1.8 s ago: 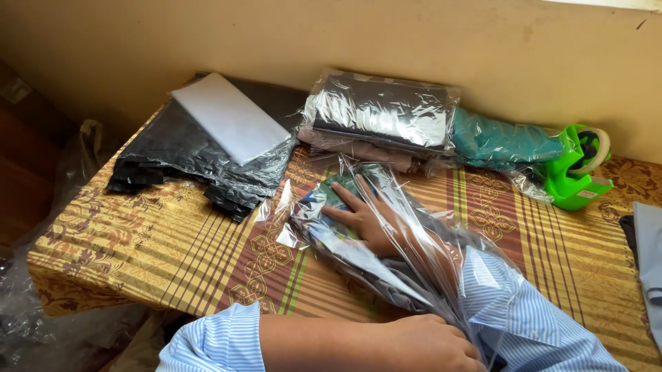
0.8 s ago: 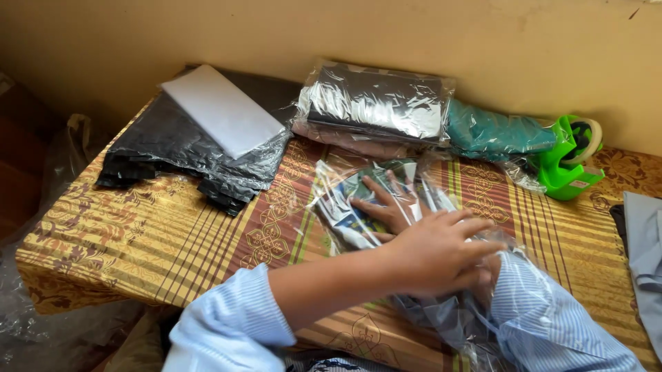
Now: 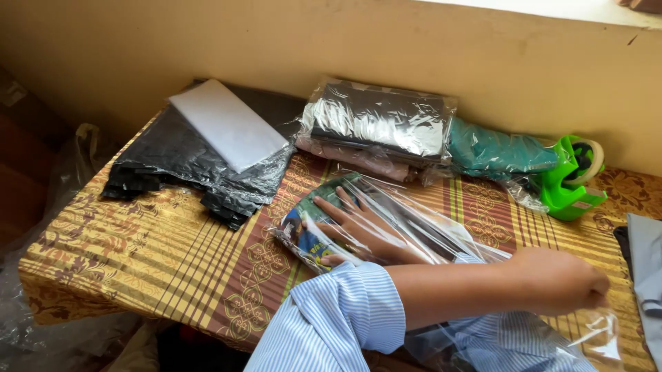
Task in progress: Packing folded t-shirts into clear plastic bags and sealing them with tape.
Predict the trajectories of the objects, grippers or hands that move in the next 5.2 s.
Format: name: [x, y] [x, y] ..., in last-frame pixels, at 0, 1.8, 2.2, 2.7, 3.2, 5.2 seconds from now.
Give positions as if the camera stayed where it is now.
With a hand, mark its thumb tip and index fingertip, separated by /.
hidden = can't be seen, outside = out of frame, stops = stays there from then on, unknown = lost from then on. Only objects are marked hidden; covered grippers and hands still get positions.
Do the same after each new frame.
folded grey printed t-shirt: [372, 236] [401, 246] [391, 247] [407, 245] [411, 248] [416, 249]
clear plastic bag: [429, 253] [437, 262] [432, 259] [447, 273] stops
left hand: [599, 304]/[585, 301] [357, 264]/[365, 255] [363, 262]/[365, 256] [359, 255]/[365, 213] [362, 273]/[373, 216] [367, 271]/[377, 224]
right hand: [324, 260]/[311, 214] [360, 254]/[339, 209] [347, 234]/[331, 205] [404, 292]/[382, 251] [466, 352]/[442, 320] [490, 327]/[485, 270]

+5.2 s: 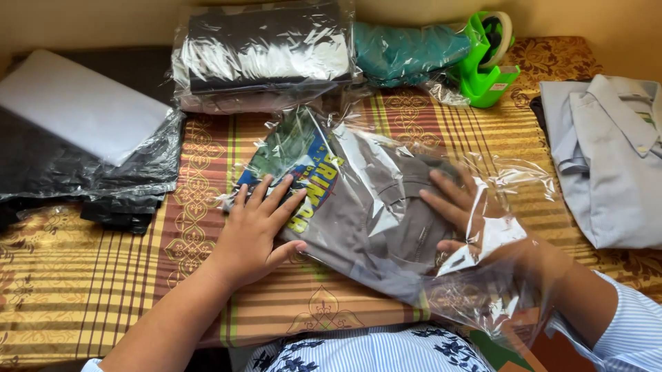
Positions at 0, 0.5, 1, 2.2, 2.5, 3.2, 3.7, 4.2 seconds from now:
folded grey printed t-shirt: [352, 202] [363, 205] [352, 208] [320, 210] [318, 212] [319, 205] [299, 205] [305, 209]
clear plastic bag: [391, 217] [397, 221] [387, 218] [355, 207] [354, 205] [349, 197] [332, 193] [336, 196]
left hand: [308, 244]/[303, 190] [294, 183]/[284, 151] [290, 134]/[278, 140] [213, 161]/[215, 161] [212, 163]/[214, 163] [194, 165]/[194, 141] [203, 166]/[201, 151] [220, 170]/[210, 150]
right hand: [439, 250]/[423, 197] [532, 229]/[532, 215] [520, 191]/[525, 167] [543, 210]/[531, 212] [540, 214]/[527, 226] [408, 203]/[414, 169] [383, 210]/[375, 171] [407, 186]/[412, 166]

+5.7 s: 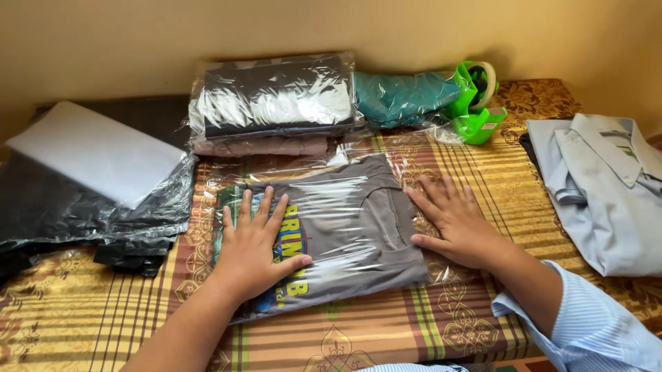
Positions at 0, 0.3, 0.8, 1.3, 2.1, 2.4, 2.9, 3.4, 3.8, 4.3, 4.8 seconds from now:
folded grey printed t-shirt: [323, 236] [325, 232] [317, 238] [320, 219] [340, 224] [346, 223] [340, 235] [341, 233] [338, 237] [341, 234] [344, 235]
clear plastic bag: [357, 227] [359, 224] [350, 226] [349, 208] [372, 231] [378, 234] [367, 245] stops
left hand: [312, 260]/[286, 197] [315, 261]/[290, 198] [225, 191]/[198, 173] [216, 156]/[209, 138] [217, 306]/[230, 305] [231, 243]/[245, 230] [330, 257]/[314, 200] [334, 267]/[315, 198] stops
right hand: [408, 238]/[411, 190] [428, 235]/[426, 192] [419, 150]/[416, 134] [442, 112]/[435, 110] [535, 279]/[511, 268] [488, 258]/[468, 221] [375, 247]/[372, 194] [394, 215]/[378, 178] [493, 200]/[521, 200] [502, 185]/[501, 169] [503, 186]/[497, 176]

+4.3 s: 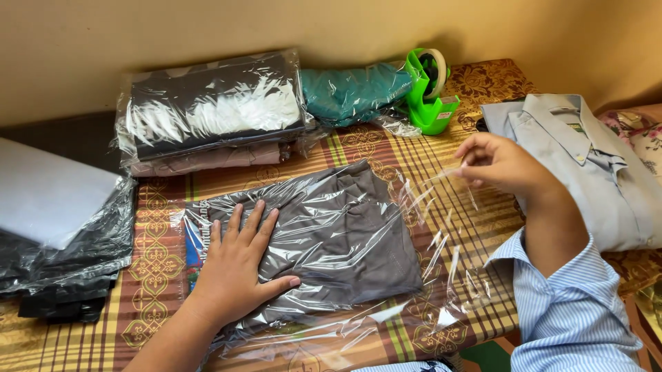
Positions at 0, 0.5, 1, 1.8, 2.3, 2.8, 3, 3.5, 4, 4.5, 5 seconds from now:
right hand: [461, 178]/[459, 161] [462, 178]/[456, 167] [451, 196]/[416, 201] [358, 216]/[352, 194] [370, 203]/[362, 198] [364, 194]/[353, 183] [366, 186]/[358, 181] [358, 192]/[359, 191] [373, 185]/[368, 179] [395, 182]/[385, 180] [369, 190]/[371, 182]

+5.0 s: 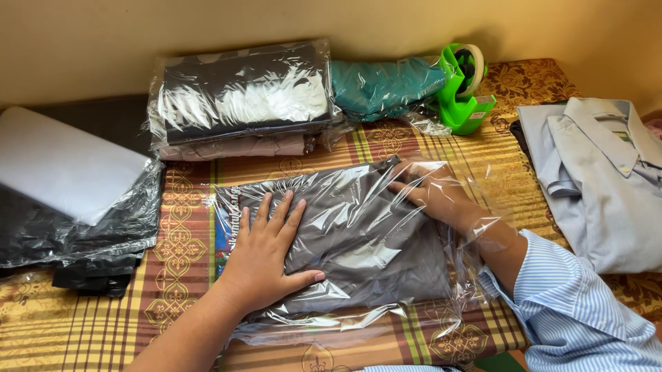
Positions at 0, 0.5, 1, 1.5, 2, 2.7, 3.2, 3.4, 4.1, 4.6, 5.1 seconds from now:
folded grey printed t-shirt: [334, 240] [335, 240] [335, 240] [336, 238] [336, 240] [317, 242] [316, 242] [317, 243] [319, 247] [322, 251] [323, 254]
clear plastic bag: [357, 250] [357, 251] [356, 249] [358, 248] [359, 247] [344, 255] [357, 254] [357, 255] [355, 258] [357, 262] [356, 264]
left hand: [323, 275]/[301, 202] [324, 276]/[302, 202] [324, 276]/[302, 203] [324, 276]/[302, 202] [323, 279]/[300, 201] [315, 275]/[292, 201] [314, 282]/[293, 201] [311, 279]/[289, 192] [274, 333]/[253, 265] [274, 305]/[262, 231] [309, 271]/[288, 201]
right hand: [395, 188]/[397, 180] [383, 189]/[387, 181] [392, 177]/[394, 170] [408, 167]/[412, 151] [409, 178]/[397, 174] [382, 269]/[355, 228] [455, 257]/[432, 198] [500, 214]/[482, 212] [549, 290]/[528, 246] [496, 243]/[492, 205] [329, 248]/[330, 190]

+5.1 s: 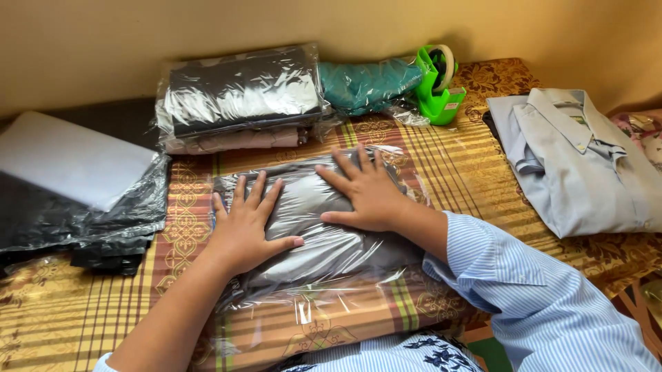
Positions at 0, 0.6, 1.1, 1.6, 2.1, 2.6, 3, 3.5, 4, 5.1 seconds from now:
folded grey printed t-shirt: [316, 225] [316, 222] [313, 219] [313, 219] [313, 219] [313, 219] [313, 219] [313, 219] [314, 208] [313, 199]
clear plastic bag: [346, 236] [347, 233] [343, 234] [343, 230] [345, 233] [348, 232] [347, 229] [356, 215] [354, 200] [348, 196]
left hand: [304, 243]/[282, 182] [301, 256]/[277, 186] [272, 251]/[268, 223] [248, 333]/[250, 318] [240, 365]/[241, 338] [226, 349]/[228, 336] [213, 329]/[212, 319] [212, 277]/[211, 267] [230, 251]/[230, 244] [319, 273]/[334, 248]
right hand: [321, 221]/[320, 170] [380, 188]/[385, 147] [453, 188]/[454, 149] [477, 272]/[465, 231] [512, 299]/[500, 272] [519, 291]/[509, 274] [524, 289]/[513, 279] [511, 209]/[504, 201] [496, 180]/[488, 171] [493, 116]/[493, 114]

